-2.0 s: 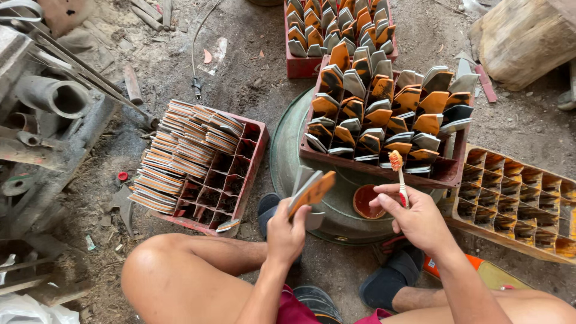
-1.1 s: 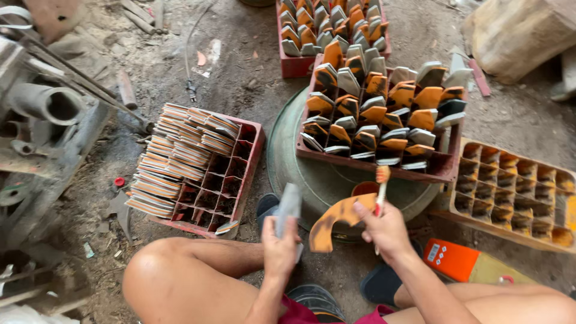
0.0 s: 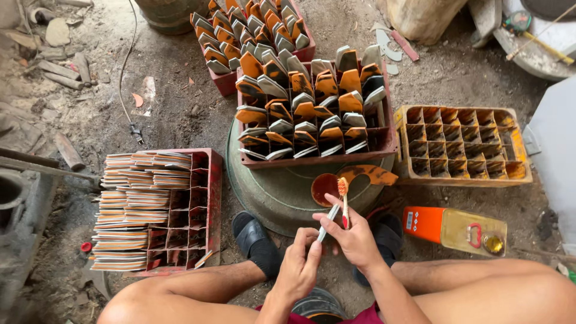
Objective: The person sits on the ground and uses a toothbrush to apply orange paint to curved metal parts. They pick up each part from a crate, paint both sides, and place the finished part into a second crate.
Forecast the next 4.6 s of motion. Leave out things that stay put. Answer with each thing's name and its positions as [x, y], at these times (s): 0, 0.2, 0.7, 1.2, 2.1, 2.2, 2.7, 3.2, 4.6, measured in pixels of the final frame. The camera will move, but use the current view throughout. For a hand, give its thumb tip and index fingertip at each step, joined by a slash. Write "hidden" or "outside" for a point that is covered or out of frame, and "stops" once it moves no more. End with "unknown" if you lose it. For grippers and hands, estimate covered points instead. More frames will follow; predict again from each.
white and red toothbrush with orange bristles: [346, 205] [343, 207] [355, 202] [335, 196] [340, 191] [338, 202] [338, 208] [337, 184] [349, 189]
stack of curved grey metal plates: [326, 225] [326, 226] [318, 231] [204, 174] [248, 180] [247, 176] [249, 172] [303, 173] [293, 165]
left hand: [318, 242]/[319, 236] [321, 244]/[322, 238] [317, 250]/[314, 254] [209, 201]/[220, 213] [248, 199]/[249, 213] [247, 200]/[249, 215] [250, 194]/[262, 209] [295, 192]/[313, 206] [282, 191]/[301, 204]
right hand: [328, 220]/[332, 197] [326, 219]/[327, 196] [349, 212]/[356, 201] [343, 207]/[339, 195] [346, 203]/[344, 194] [345, 209]/[343, 201] [352, 210]/[340, 211] [348, 204]/[340, 177] [371, 205]/[352, 184]

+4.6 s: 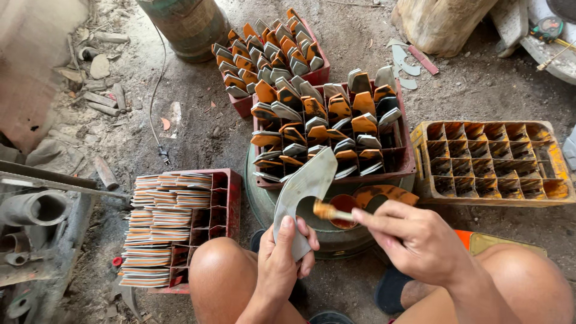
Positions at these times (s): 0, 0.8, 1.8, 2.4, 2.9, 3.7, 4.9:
white and red toothbrush with orange bristles: [351, 217] [368, 186] [324, 227] [355, 180] [376, 186] [351, 229] [356, 231]
stack of curved grey metal plates: [295, 193] [299, 195] [303, 203] [292, 199] [283, 200] [279, 196] [329, 231]
left hand: [285, 219]/[305, 231] [288, 223]/[310, 235] [253, 237]/[311, 236] [257, 224]/[301, 235] [256, 232]/[291, 238] [264, 235]/[279, 231] [323, 261]/[310, 235]
right hand: [375, 233]/[353, 212] [381, 206]/[373, 180] [343, 244]/[325, 224] [361, 202]/[354, 175] [388, 202]/[387, 181] [356, 232]/[358, 230] [376, 243]/[363, 224]

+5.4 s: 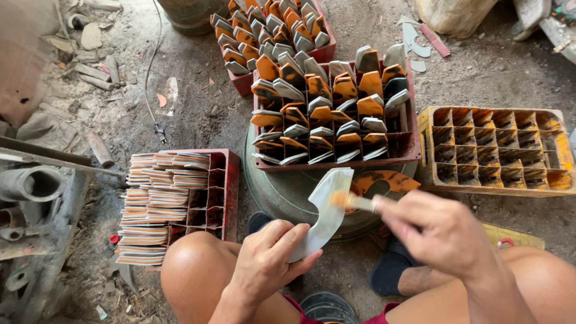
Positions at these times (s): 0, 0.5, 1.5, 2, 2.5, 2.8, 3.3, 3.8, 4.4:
white and red toothbrush with orange bristles: [367, 204] [384, 184] [348, 213] [385, 177] [359, 216] [348, 224] [324, 251] [332, 269] [377, 212]
stack of curved grey metal plates: [328, 219] [332, 219] [329, 219] [330, 219] [323, 220] [316, 213] [318, 210] [334, 270] [341, 212]
left hand: [317, 253]/[306, 227] [319, 256]/[309, 229] [318, 252]/[308, 229] [318, 256]/[307, 231] [322, 267]/[300, 228] [292, 242]/[276, 196] [290, 243]/[279, 195] [307, 275]/[316, 211] [348, 265]/[343, 225]
right hand: [389, 227]/[375, 208] [402, 209]/[391, 188] [359, 233]/[352, 211] [392, 201]/[391, 178] [378, 235]/[368, 212] [363, 247]/[349, 227] [346, 263]/[331, 239] [345, 294]/[348, 269] [344, 240]/[356, 223]

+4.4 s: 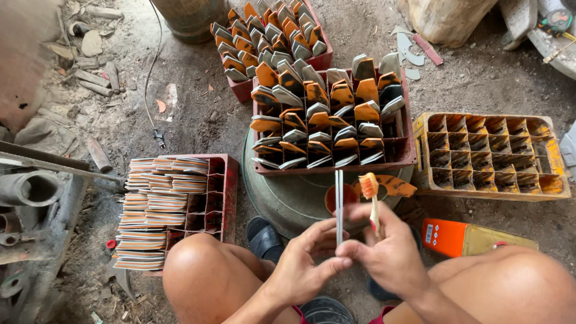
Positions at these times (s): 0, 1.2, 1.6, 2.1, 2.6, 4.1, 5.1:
white and red toothbrush with orange bristles: [374, 212] [361, 208] [354, 193] [354, 214] [367, 180] [371, 192] [373, 199]
stack of curved grey metal plates: [339, 212] [283, 215] [312, 234] [317, 240] [320, 240] [318, 219] [333, 199]
left hand: [346, 263]/[341, 224] [292, 239]/[299, 216] [316, 269]/[331, 242] [320, 283]/[334, 254] [324, 286]/[338, 258] [321, 266]/[323, 235] [288, 224]/[311, 197]
right hand: [342, 239]/[354, 223] [376, 213]/[362, 211] [367, 213]/[362, 193] [369, 218]/[360, 197] [381, 207]/[376, 184] [386, 206]/[381, 185] [386, 213]/[379, 197]

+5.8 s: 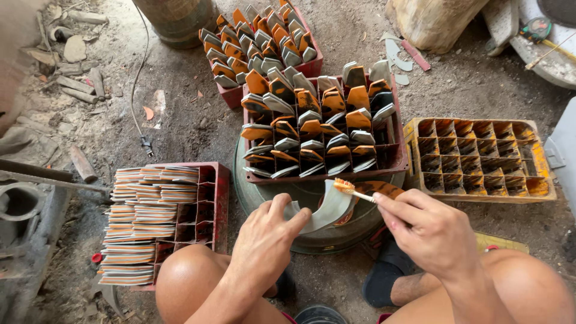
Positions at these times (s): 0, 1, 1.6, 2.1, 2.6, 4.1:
white and red toothbrush with orange bristles: [369, 198] [360, 225] [378, 184] [387, 196] [384, 202] [573, 198]
stack of curved grey metal plates: [328, 212] [329, 213] [329, 212] [353, 231] [353, 238] [376, 115]
left hand: [280, 234]/[303, 210] [283, 236]/[307, 211] [282, 237]/[306, 213] [328, 265]/[340, 232] [334, 281]/[352, 240] [367, 114]/[346, 105]
right hand: [382, 212]/[377, 198] [375, 229]/[366, 212] [387, 202]/[382, 186] [389, 227]/[370, 179] [366, 237]/[356, 192] [521, 203]/[530, 177]

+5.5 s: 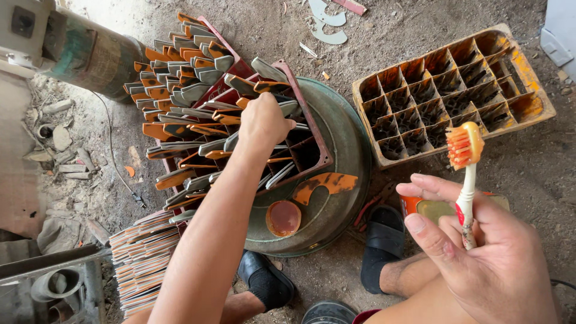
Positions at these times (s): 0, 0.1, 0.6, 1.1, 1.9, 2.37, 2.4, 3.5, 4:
white and red toothbrush with orange bristles: [467, 191] [467, 190] [455, 191] [448, 192] [433, 194] [429, 199] [428, 199] [415, 200] [414, 202]
stack of curved grey metal plates: [295, 127] [298, 127] [301, 129] [291, 124] [289, 135] [290, 137] [289, 137] [286, 137] [277, 136]
left hand: [294, 126]/[270, 113] [293, 124]/[266, 110] [294, 122]/[275, 109] [282, 125]/[278, 112] [278, 137]/[273, 128] [274, 130]/[277, 120] [273, 131]/[276, 118] [274, 143]/[271, 131] [258, 135]/[249, 134]
right hand: [414, 224]/[416, 185] [415, 226]/[419, 185] [412, 230]/[415, 189] [405, 231]/[406, 189] [395, 234]/[397, 193] [396, 237]/[398, 199] [396, 239]/[398, 201] [386, 233]/[389, 194] [383, 236]/[388, 195]

